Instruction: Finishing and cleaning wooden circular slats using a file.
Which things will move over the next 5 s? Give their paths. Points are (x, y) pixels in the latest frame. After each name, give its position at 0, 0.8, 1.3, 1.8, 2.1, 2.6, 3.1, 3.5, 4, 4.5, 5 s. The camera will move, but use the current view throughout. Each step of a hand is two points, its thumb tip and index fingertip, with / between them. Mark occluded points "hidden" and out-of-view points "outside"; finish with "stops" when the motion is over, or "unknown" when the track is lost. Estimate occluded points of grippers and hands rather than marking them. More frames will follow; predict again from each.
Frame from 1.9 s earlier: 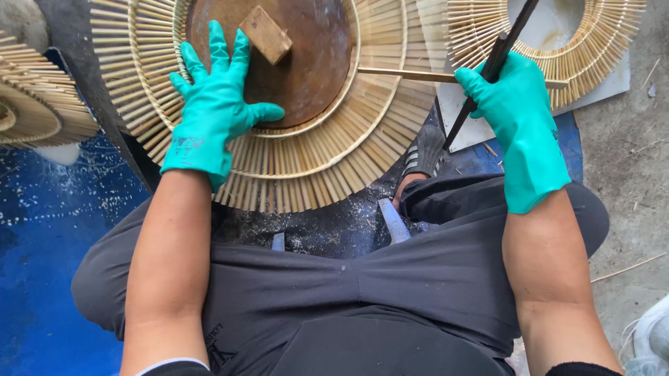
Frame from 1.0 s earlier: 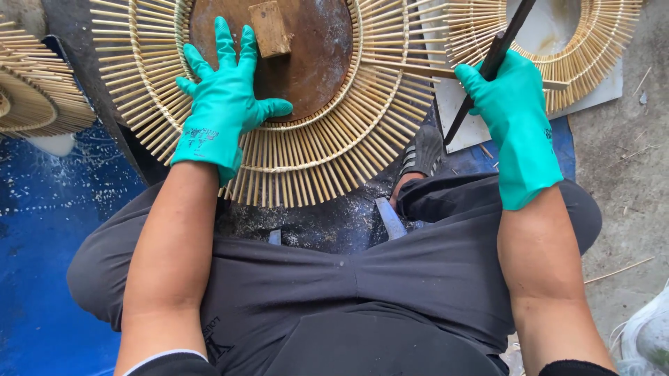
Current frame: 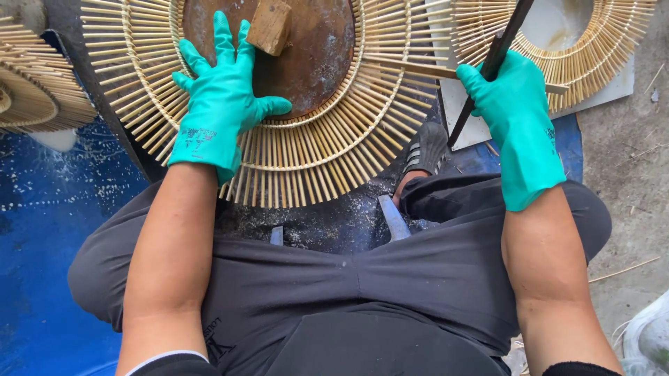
large bamboo slat ring: (284, 146) (282, 147) (282, 148) (280, 144) (287, 143) (285, 155) (280, 151) (285, 155) (313, 151) (300, 161) (321, 139)
round brown turntable with wooden center block: (270, 40) (266, 40) (268, 40) (265, 34) (268, 27) (272, 43) (267, 34) (265, 39) (288, 44) (274, 46) (272, 28)
long dark metal file: (491, 65) (491, 64) (498, 68) (522, 71) (507, 95) (566, 88) (495, 55) (492, 67) (485, 90) (450, 85) hidden
thin flat wooden stick: (454, 73) (451, 68) (458, 69) (452, 52) (380, 105) (469, 72) (453, 66) (442, 74) hidden hidden hidden
left hand: (288, 112)/(244, 21) (290, 110)/(235, 29) (276, 113)/(243, 32) (287, 106)/(238, 21) (284, 101)/(239, 15) (272, 118)/(247, 42) (297, 120)/(245, 33) (280, 122)/(237, 42) (138, 60)/(142, 40) (108, 53)/(124, 37) (324, 160)/(292, 106)
right hand: (460, 69)/(476, 75) (460, 65)/(471, 72) (468, 63)/(473, 70) (503, 50)/(503, 58) (424, 90)/(431, 91) (511, 71)/(509, 75) (463, 60)/(471, 68) (462, 72)/(465, 78) (457, 95)/(454, 101) (432, 118)/(429, 117) (410, 120)/(410, 122)

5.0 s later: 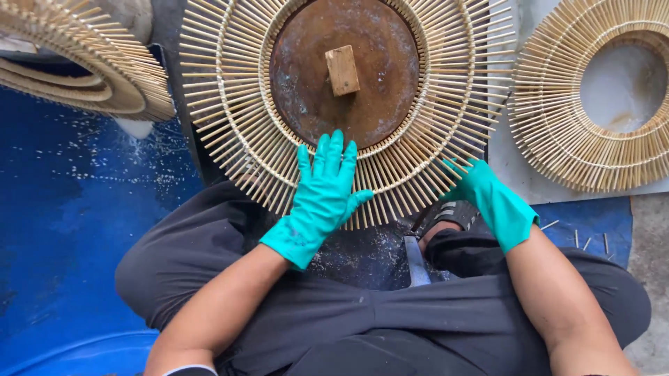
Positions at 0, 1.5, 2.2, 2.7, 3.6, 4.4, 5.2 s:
large bamboo slat ring: (366, 172) (195, 291) (338, 191) (354, 154) (330, 166) (336, 165) (346, 165)
round brown turntable with wooden center block: (344, 72) (333, 59) (333, 59) (333, 59) (331, 63) (340, 76) (349, 67)
long dark metal file: hidden (635, 122) (536, 126) (509, 81) (526, 20) (385, 50) (399, 66)
left hand: (370, 195)/(349, 142) (66, 261)/outside (159, 170)/(156, 143) (220, 130)/(227, 116) (252, 110)/(200, 75) (362, 36)/outside (302, 121)/(288, 64)
right hand: (454, 166)/(453, 168) (600, 122)/(581, 117) (532, 88)/(510, 92) (484, 75)/(485, 81) (500, 71)/(508, 66) (402, 97)/(419, 63) (411, 115)/(420, 85)

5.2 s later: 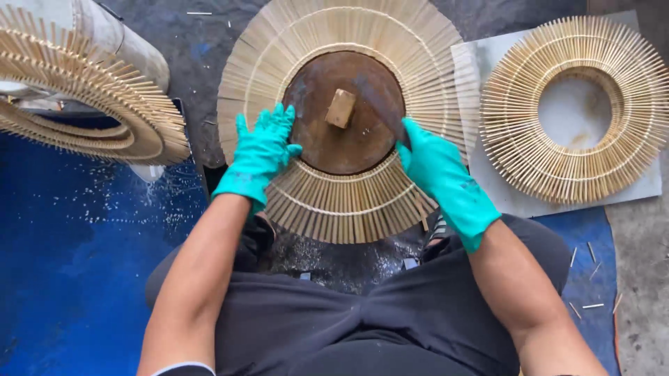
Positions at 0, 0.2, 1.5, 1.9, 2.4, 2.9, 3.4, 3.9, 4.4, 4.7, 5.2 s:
large bamboo slat ring: (343, 194) (345, 200) (345, 204) (340, 194) (343, 199) (341, 202) (347, 187) (329, 198) (330, 198) (338, 191) (337, 196)
round brown turntable with wooden center block: (343, 111) (343, 117) (339, 123) (338, 112) (333, 112) (333, 116) (329, 99) (330, 108) (323, 111) (327, 102) (334, 106)
long dark metal file: (385, 110) (379, 95) (376, 111) (401, 121) (469, 132) (464, 138) (485, 235) (456, 235) (466, 247) (462, 232) (466, 226)
left hand: (303, 156)/(291, 109) (333, 184)/(298, 124) (339, 189)/(298, 140) (314, 175)/(297, 122) (357, 174)/(314, 124) (349, 181)/(314, 126) (364, 157)/(311, 116) (343, 179)/(312, 115) (341, 170)/(309, 119) (356, 161)/(311, 113) (352, 166)/(317, 112)
right hand: (398, 149)/(403, 124) (400, 125)/(405, 105) (392, 137)/(401, 114) (404, 154)/(409, 133) (450, 138)/(452, 151) (451, 138)/(451, 145) (489, 206)/(483, 192) (458, 209)/(447, 204) (476, 233)/(467, 216) (470, 219)/(461, 207) (466, 215)/(463, 200)

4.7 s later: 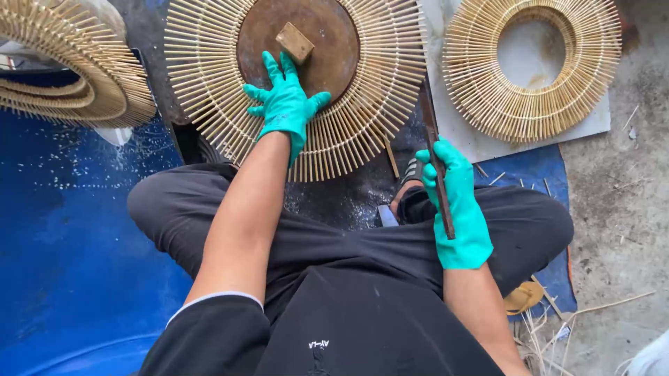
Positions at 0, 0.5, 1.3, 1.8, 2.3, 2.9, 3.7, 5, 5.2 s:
large bamboo slat ring: (316, 134) (315, 139) (321, 137) (321, 138) (322, 140) (322, 138) (322, 135) (333, 136) (335, 138)
round brown turntable with wooden center block: (298, 48) (304, 54) (304, 52) (306, 54) (310, 55) (306, 52) (302, 50) (307, 53) (311, 56)
long dark metal file: (436, 162) (440, 157) (436, 159) (444, 151) (450, 149) (447, 147) (436, 144) (442, 165) (444, 161)
right hand: (443, 146)/(434, 139) (439, 144)/(436, 133) (436, 144)/(431, 134) (443, 139)/(439, 132) (447, 138)/(445, 130) (444, 138)/(443, 128) (446, 136)/(445, 129) (441, 154)/(441, 142) (442, 149)/(443, 139)

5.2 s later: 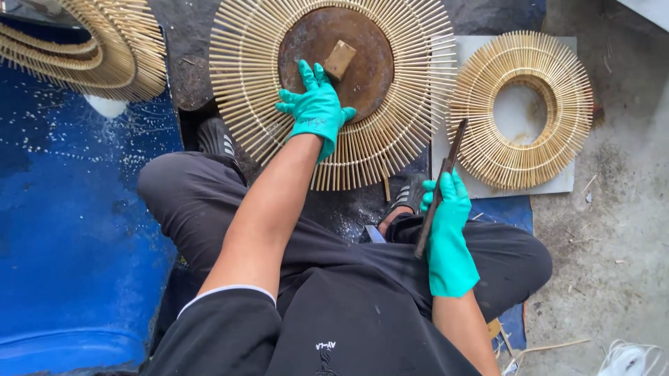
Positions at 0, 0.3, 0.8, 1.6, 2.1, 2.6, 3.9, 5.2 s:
right hand: (442, 174)/(441, 165) (445, 168)/(445, 160) (450, 166)/(452, 155) (441, 166)/(444, 156) (453, 166)/(452, 157) (454, 164)/(456, 153) (447, 170)/(446, 161) (443, 177)/(443, 167)

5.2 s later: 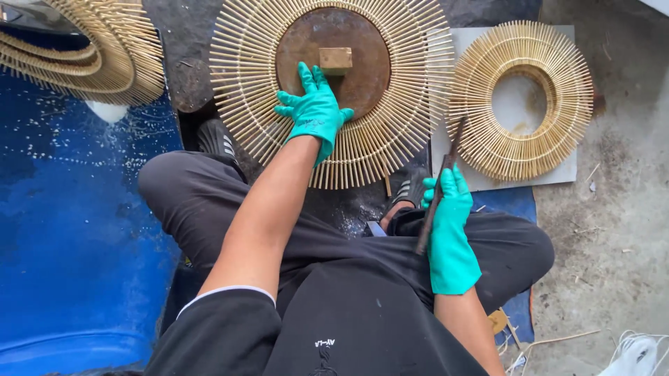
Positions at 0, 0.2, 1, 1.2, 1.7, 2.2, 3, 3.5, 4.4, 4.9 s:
large bamboo slat ring: (342, 145) (341, 145) (335, 144) (345, 143) (331, 143) (331, 145) (331, 134) (336, 135) (342, 135) (342, 136)
round brown turntable with wooden center block: (333, 64) (333, 63) (333, 63) (329, 62) (334, 63) (332, 64) (338, 50) (335, 48) stops
long dark metal file: (441, 183) (440, 184) (435, 177) (423, 190) (430, 194) (433, 190) (441, 180) (433, 191) (437, 175) (432, 176)
left hand: (353, 111)/(310, 62) (351, 112)/(311, 62) (347, 116)/(311, 63) (353, 103)/(338, 82) (381, 111)/(393, 49) (381, 114)/(394, 51) (371, 117)/(389, 46) (365, 114)/(387, 46) (360, 111)/(384, 46) (358, 116)/(384, 56)
right hand: (442, 171)/(443, 161) (442, 170)/(442, 161) (442, 167)/(444, 157) (427, 169)/(427, 160) (438, 176)/(440, 166) (438, 167)/(436, 159) (445, 156)/(447, 146) (434, 175)/(433, 165) (440, 160)/(438, 153) (432, 160)/(431, 150)

